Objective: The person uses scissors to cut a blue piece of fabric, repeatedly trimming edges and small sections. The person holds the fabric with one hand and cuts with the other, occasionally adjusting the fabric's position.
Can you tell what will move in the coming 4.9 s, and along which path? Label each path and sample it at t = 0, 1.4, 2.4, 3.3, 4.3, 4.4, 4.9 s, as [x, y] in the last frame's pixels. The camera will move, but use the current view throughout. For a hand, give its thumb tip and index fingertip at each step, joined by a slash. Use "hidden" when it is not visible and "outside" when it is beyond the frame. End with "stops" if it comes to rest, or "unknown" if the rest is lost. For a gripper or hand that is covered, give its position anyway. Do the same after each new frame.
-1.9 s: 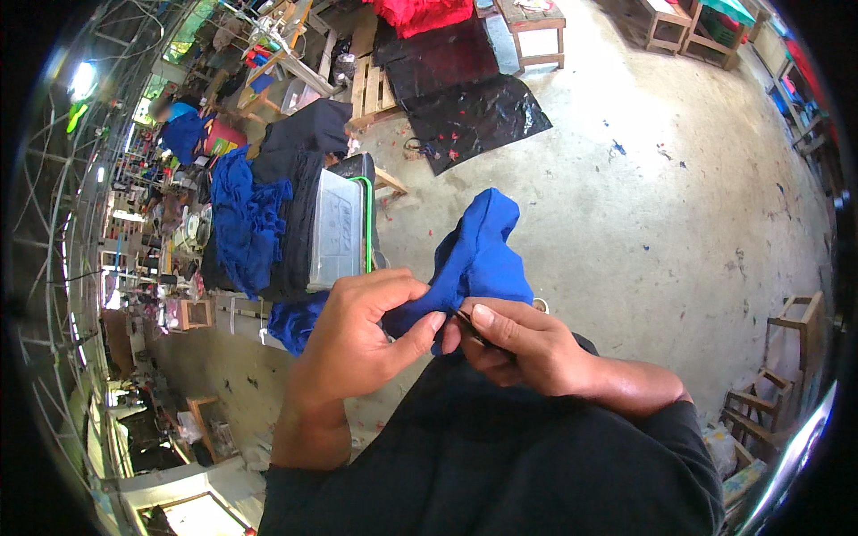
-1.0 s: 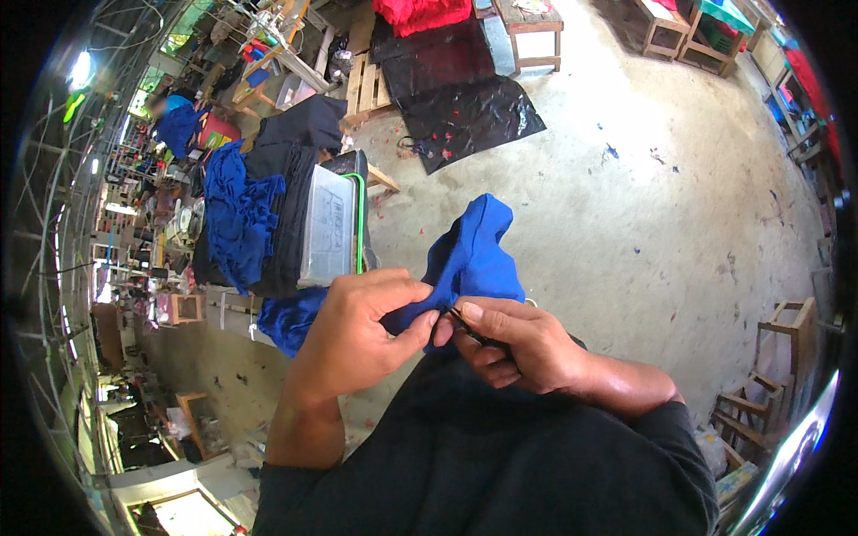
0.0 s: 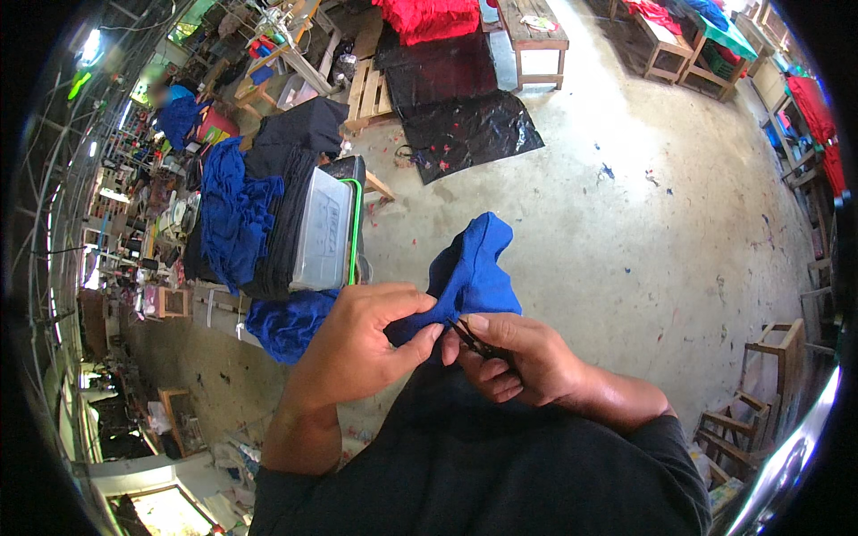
blue fabric garment: [466, 276] [467, 276] [429, 338] [458, 321] [456, 317] [455, 317] [448, 323]
small black thread scissors: [479, 344] [477, 336] [492, 289] [498, 355] [493, 346] [492, 346] [524, 340]
left hand: [434, 336]/[427, 310] [437, 330]/[432, 305] [394, 392]/[405, 366] [426, 367]/[441, 339] [422, 366]/[444, 338] [424, 364]/[447, 339] [419, 311]/[438, 321]
right hand: [476, 315]/[453, 360] [474, 308]/[462, 355] [460, 321]/[447, 302] [484, 363]/[472, 358] [475, 355]/[463, 346] [473, 356]/[463, 348] [473, 360]/[481, 335]

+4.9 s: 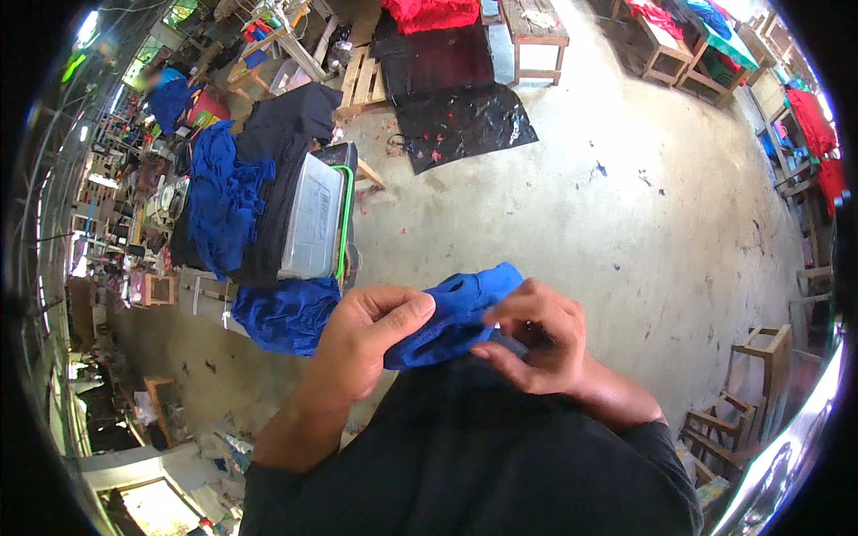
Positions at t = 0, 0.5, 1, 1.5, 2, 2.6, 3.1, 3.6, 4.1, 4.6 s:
blue fabric garment: [453, 315] [442, 328] [469, 320] [465, 320] [531, 315] [508, 305] [412, 295] [372, 290] [376, 288] [360, 291]
small black thread scissors: [531, 334] [521, 336] [555, 262] hidden hidden hidden hidden [354, 332] [348, 337] [491, 252]
left hand: [424, 302]/[442, 312] [427, 301]/[448, 315] [452, 314]/[462, 320] [457, 349]/[461, 336] [455, 337]/[456, 326] [451, 329]/[455, 322] [364, 315]/[377, 305] [351, 327]/[362, 319] [345, 328]/[351, 319] [322, 289]/[332, 292]
right hand: [477, 353]/[488, 328] [472, 308]/[478, 306] [529, 266]/[526, 268] [512, 322]/[498, 309] [480, 361]/[470, 361] [486, 326]/[472, 327] [376, 327]/[381, 316] [354, 345]/[358, 334] [355, 346]/[354, 332] [497, 263]/[489, 239]

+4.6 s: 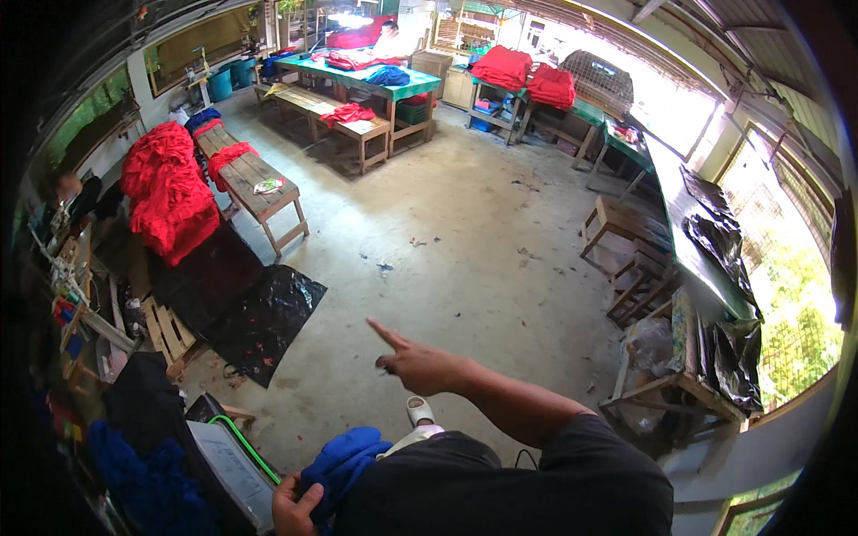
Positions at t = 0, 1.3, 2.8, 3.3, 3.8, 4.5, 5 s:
blue fabric garment: [342, 465] [337, 452] [326, 465] [330, 477] [343, 469] [343, 465] [320, 491]
small black thread scissors: [385, 370] [378, 440] [382, 453] [374, 437] [401, 449] [389, 452] hidden
left hand: [319, 486]/[325, 485] [331, 469]/[327, 453] [334, 482]/[334, 468] [335, 479]/[348, 482] [357, 498]/[356, 494] [357, 505]/[360, 507] [363, 505]/[364, 496]
right hand: [395, 372]/[375, 365] [360, 449]/[360, 447] [354, 473]/[340, 449] [363, 446]/[364, 443] [406, 457]/[392, 451] [374, 475]/[373, 479] [393, 477]/[392, 477]

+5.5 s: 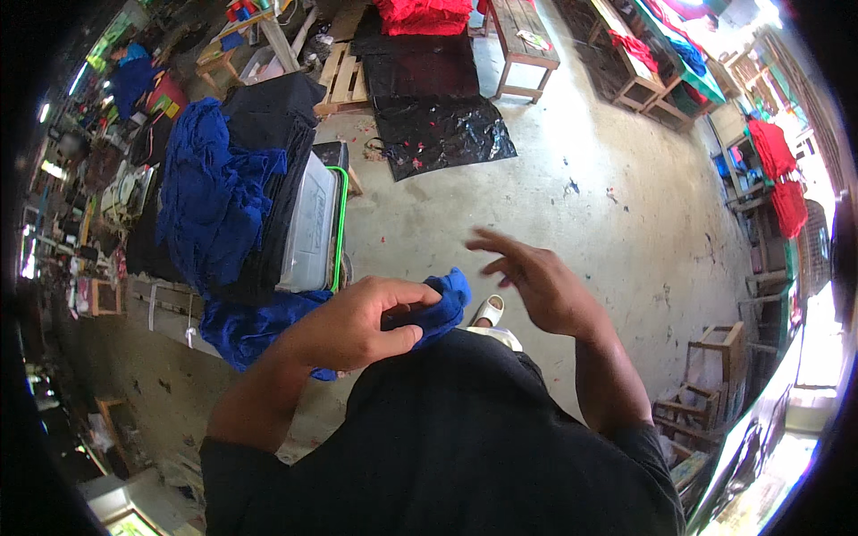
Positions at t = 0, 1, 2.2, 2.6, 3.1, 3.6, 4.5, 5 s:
blue fabric garment: [436, 308] [489, 331] [470, 353] [469, 352] [483, 344] [485, 335] [470, 332] [473, 328]
small black thread scissors: hidden hidden [509, 383] [504, 382] [489, 378] [477, 381] [521, 385] [527, 371]
left hand: [418, 336]/[434, 307] [455, 414]/[435, 378] [433, 417]/[419, 429] [400, 407]/[410, 406] [444, 382]/[435, 365] [468, 346]/[428, 341] [359, 232]/[328, 256] [421, 298]/[448, 259]
right hand: [507, 285]/[484, 251] [507, 368]/[529, 369] [499, 389]/[489, 403] [491, 389]/[477, 398] [493, 382]/[469, 388] [481, 385]/[459, 382] [499, 402]/[513, 390] [495, 400]/[504, 373]

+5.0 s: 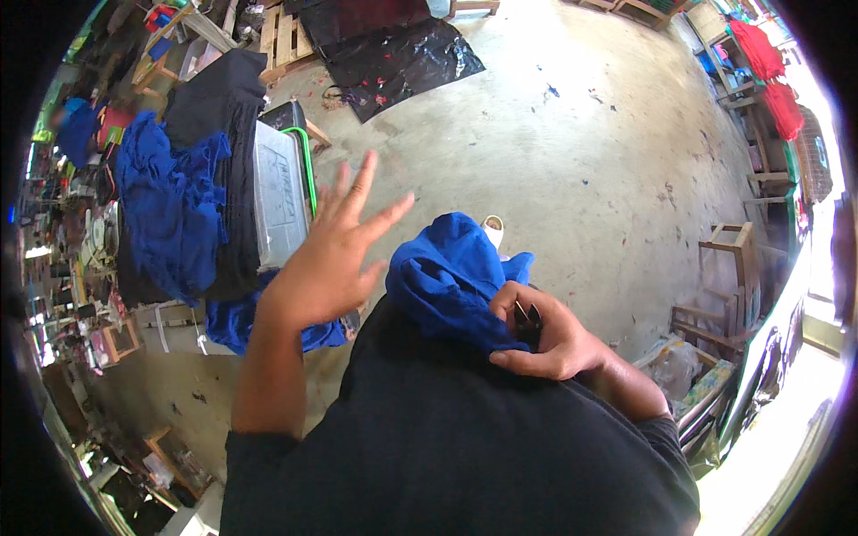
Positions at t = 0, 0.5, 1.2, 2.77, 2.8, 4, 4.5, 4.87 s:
blue fabric garment: [452, 281] [463, 270] [516, 246] [653, 202] [655, 202] [663, 221] [663, 219] [662, 213]
small black thread scissors: [527, 323] [569, 317] [611, 228] [672, 229] [670, 229] [680, 235] [680, 239] [674, 236]
left hand: [387, 255]/[407, 202] [402, 283]/[393, 281] [488, 277]/[472, 276] [657, 222]/[649, 233] [659, 222]/[650, 234] [677, 246]/[655, 247] [675, 245]/[658, 243] [675, 235]/[657, 246]
right hand: [494, 364]/[500, 328] [539, 300]/[526, 271] [581, 251]/[571, 248] [684, 231]/[658, 256] [683, 232]/[657, 255] [689, 241]/[668, 269] [689, 245]/[664, 266] [679, 247]/[663, 261]

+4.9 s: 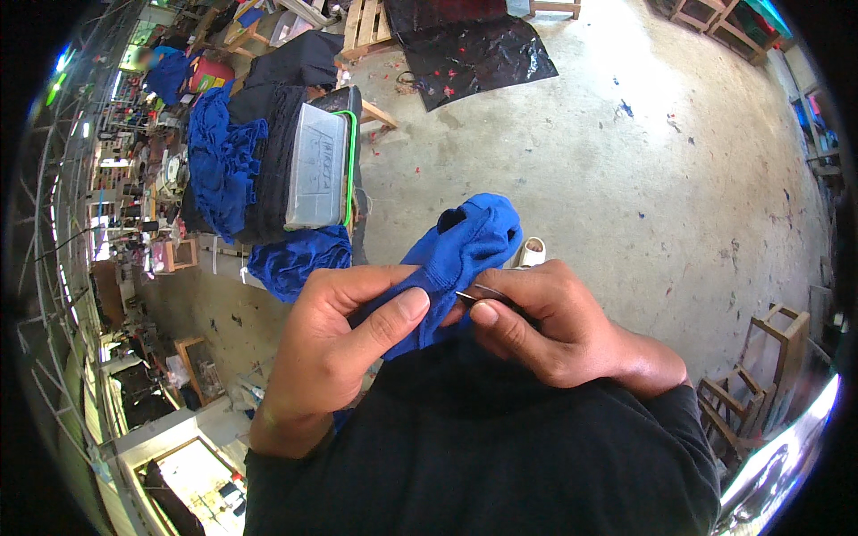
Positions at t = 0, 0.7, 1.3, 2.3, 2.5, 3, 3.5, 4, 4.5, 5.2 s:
blue fabric garment: [449, 264] [448, 269] [444, 263] [430, 248] [424, 247] [421, 234] [430, 237] [434, 245] [432, 242] [420, 250]
small black thread scissors: [492, 299] [534, 300] [512, 312] [489, 210] [497, 204] [464, 273] [469, 273] [498, 282] [507, 270] [586, 136]
left hand: [424, 294]/[448, 301] [426, 291]/[441, 290] [433, 284]/[440, 285] [408, 248]/[417, 272] [421, 269]/[424, 281] [394, 254]/[413, 267] [406, 260]/[423, 272] [409, 262]/[423, 270] [419, 262]/[430, 273] [397, 248]/[404, 270]
right hand: [477, 315]/[462, 323] [480, 310]/[485, 296] [498, 277]/[486, 269] [455, 233]/[440, 198] [452, 244]/[444, 221] [453, 283]/[450, 302] [456, 287]/[455, 306] [475, 298]/[480, 308] [456, 283]/[448, 256] [554, 138]/[554, 139]

